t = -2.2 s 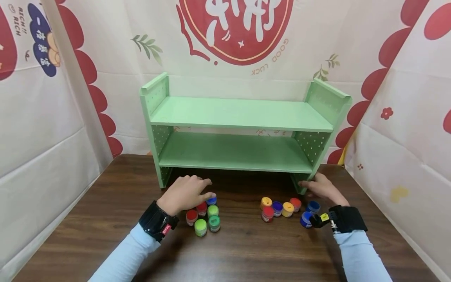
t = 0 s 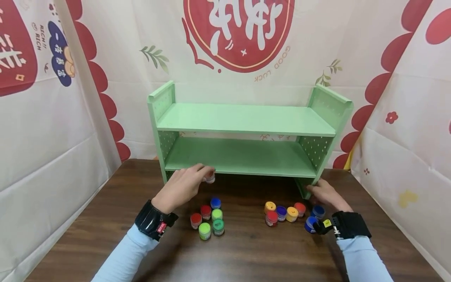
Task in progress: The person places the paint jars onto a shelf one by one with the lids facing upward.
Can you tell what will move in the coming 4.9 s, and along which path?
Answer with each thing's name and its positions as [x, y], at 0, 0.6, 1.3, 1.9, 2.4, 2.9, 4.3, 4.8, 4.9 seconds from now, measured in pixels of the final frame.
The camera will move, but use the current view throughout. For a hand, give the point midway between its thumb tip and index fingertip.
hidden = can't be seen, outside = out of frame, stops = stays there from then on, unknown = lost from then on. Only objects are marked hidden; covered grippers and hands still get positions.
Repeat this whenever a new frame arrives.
brown-lidded paint jar: [209, 177] [209, 161] [190, 124] [180, 118] [177, 117] stops
left hand: [215, 174] [214, 159] [195, 122] [186, 115] [184, 117] [184, 114] [219, 188] [225, 201] [223, 200]

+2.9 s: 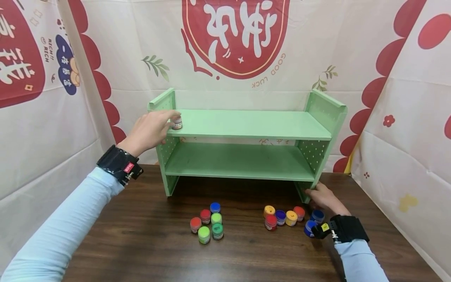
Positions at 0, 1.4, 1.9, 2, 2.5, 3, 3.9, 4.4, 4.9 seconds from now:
blue-lidded paint jar: [215, 208] [215, 208] [215, 208] [215, 208] [209, 206] [208, 202] [206, 200] [205, 193] [209, 186]
left hand: [183, 120] [218, 192] [224, 205] [222, 204] [219, 200] [218, 199] [217, 197] [213, 190] [218, 183]

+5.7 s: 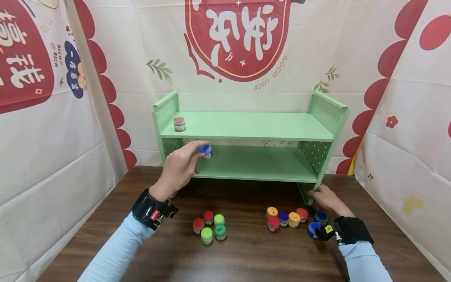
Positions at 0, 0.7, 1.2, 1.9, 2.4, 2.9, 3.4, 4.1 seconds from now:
blue-lidded paint jar: [206, 151] [197, 126] stops
left hand: [213, 149] [205, 122] [204, 122] [203, 120] [205, 156] [222, 179] [223, 200] [221, 212]

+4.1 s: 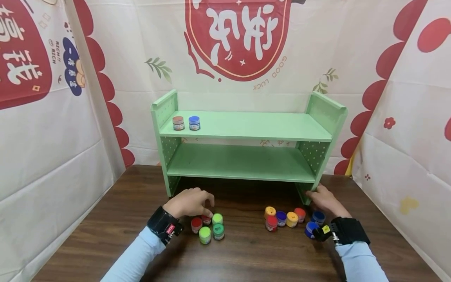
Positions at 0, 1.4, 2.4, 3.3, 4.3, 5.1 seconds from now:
red-lidded paint jar: [206, 218] [207, 206] [207, 205] [207, 202] [208, 184] [208, 152]
left hand: [220, 211] [216, 202] [216, 204] [214, 200] [217, 183] [217, 152]

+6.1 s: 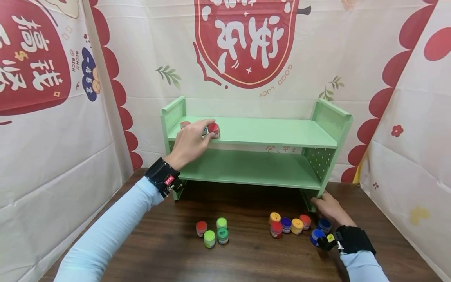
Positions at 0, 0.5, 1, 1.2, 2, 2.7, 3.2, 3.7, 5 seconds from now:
lime-green-lidded paint jar: [222, 224] [222, 224] [222, 224] [222, 224] [222, 224] [222, 224] [222, 222] [222, 222] [218, 211]
left hand: [222, 127] [223, 126] [225, 127] [225, 133] [235, 203] [231, 221] [229, 222] [230, 220] [227, 207]

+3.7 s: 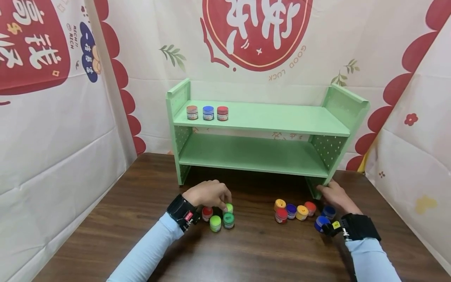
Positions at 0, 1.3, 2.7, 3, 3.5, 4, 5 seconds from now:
lime-green-lidded paint jar: [228, 209] [224, 198] [222, 194] [222, 193] [226, 189] [234, 180] [241, 130]
left hand: [237, 208] [233, 194] [231, 191] [231, 190] [235, 186] [242, 177] [246, 126]

